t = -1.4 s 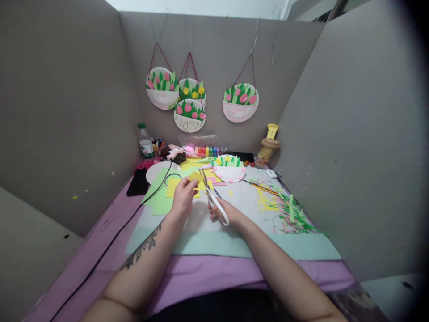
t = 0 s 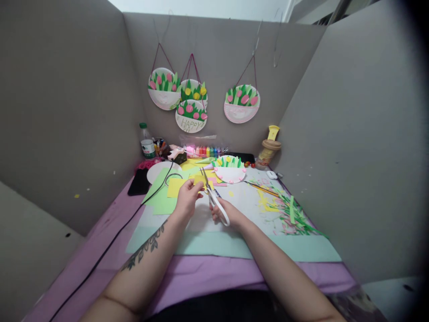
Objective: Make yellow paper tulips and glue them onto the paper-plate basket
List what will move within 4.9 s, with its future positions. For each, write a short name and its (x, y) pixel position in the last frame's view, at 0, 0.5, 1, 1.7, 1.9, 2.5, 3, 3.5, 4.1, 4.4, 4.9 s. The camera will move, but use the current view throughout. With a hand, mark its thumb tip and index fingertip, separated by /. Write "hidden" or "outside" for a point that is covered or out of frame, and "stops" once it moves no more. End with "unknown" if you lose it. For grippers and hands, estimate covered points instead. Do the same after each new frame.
right hand: (210, 208)/(211, 209) (209, 210)/(212, 209) (210, 212)/(212, 210) (210, 213)/(212, 210) (211, 213)/(212, 210) (211, 212)/(213, 210) (212, 212)/(213, 210) (214, 213)/(213, 210) stops

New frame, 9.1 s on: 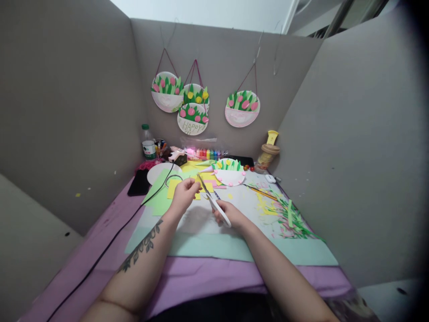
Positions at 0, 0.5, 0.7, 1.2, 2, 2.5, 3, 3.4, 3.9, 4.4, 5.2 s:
white-handled scissors: (211, 199) (211, 199) (212, 199) (211, 199) (210, 201) (234, 184) (253, 202) (252, 201) (263, 201) stops
small yellow paper piece: (199, 183) (200, 185) (199, 184) (196, 183) (193, 180) (193, 185) (208, 193) (207, 190) (205, 193) (203, 194) (209, 200)
yellow paper petal: (230, 196) (230, 196) (230, 196) (230, 196) (230, 196) (230, 196) (230, 196) (230, 196) (230, 196) (233, 191) (212, 201)
left hand: (199, 184)/(199, 188) (199, 185)/(199, 189) (199, 186)/(198, 190) (195, 183)/(195, 186) (193, 177)/(192, 181) (195, 181)/(190, 181) (208, 191)/(202, 190) (210, 194)/(206, 194) (205, 192)/(206, 196) (201, 195)/(201, 200) (209, 199)/(207, 206)
right hand: (216, 217)/(214, 213) (216, 217)/(214, 213) (216, 217)/(214, 213) (216, 218)/(214, 213) (215, 219)/(215, 216) (234, 199)/(235, 195) (257, 210)/(258, 204) (257, 210)/(260, 205) (244, 196)/(241, 194) (234, 197)/(232, 197) (213, 199)/(213, 198)

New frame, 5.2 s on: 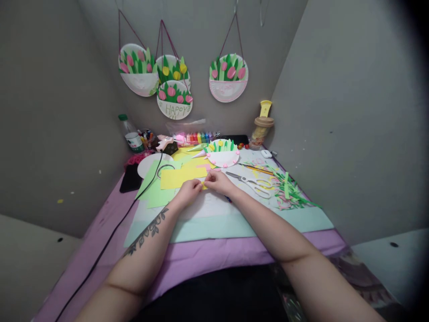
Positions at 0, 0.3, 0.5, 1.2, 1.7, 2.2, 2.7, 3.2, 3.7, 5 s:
white-handled scissors: (249, 183) (249, 183) (249, 183) (249, 183) (249, 183) (249, 183) (249, 183) (249, 183) (251, 181) (225, 162)
yellow paper sheet: (181, 177) (181, 177) (181, 177) (181, 177) (181, 177) (181, 174) (183, 173) (166, 156) (167, 154) (174, 153)
thin yellow paper offcut: (187, 201) (187, 201) (187, 201) (198, 184) hidden hidden hidden hidden hidden hidden
left hand: (202, 185)/(201, 192) (192, 184)/(195, 185) (180, 191)/(181, 190) (197, 185)/(195, 187) (183, 186)/(186, 186) (168, 180)/(161, 174) (172, 175)/(165, 170) (163, 169)/(160, 164) (166, 171)/(165, 167) (177, 171)/(175, 170)
right hand: (206, 184)/(206, 183) (206, 182)/(207, 181) (208, 184)/(206, 181) (194, 191)/(196, 186) (243, 164)/(240, 164) (192, 205)/(189, 189) (189, 206)/(188, 190) (244, 173)/(243, 175) (258, 189)/(257, 182) (228, 176)/(227, 173)

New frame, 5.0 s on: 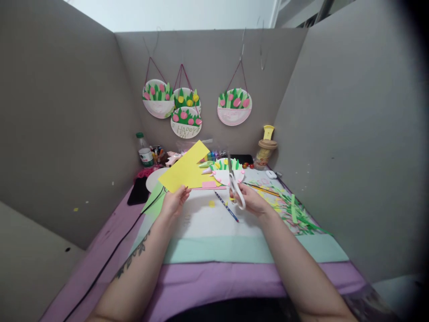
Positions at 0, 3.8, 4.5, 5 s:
white-handled scissors: (234, 182) (260, 202) stops
yellow paper sheet: (185, 170) (198, 190) (198, 190) (201, 197)
blue pencil: (227, 207) (213, 197) (229, 187) (217, 195)
right hand: (235, 195)/(233, 191) (213, 202)/(209, 198) (224, 190)/(225, 190) (213, 200)/(212, 195)

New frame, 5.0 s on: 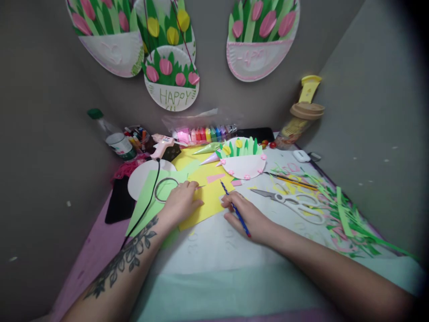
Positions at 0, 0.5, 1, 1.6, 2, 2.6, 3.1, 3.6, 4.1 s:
blue pencil: (235, 209) (253, 202) (245, 197) stops
left hand: (201, 200)/(199, 188) (204, 203)/(210, 196) (206, 209)/(215, 199) stops
right hand: (228, 214)/(226, 208) (227, 196)/(222, 200) (223, 202)/(222, 203) (221, 203)/(221, 204) (222, 206)/(222, 207) (226, 209)/(224, 210) (228, 209)/(228, 211) (224, 203)/(223, 204) (222, 202)/(221, 204)

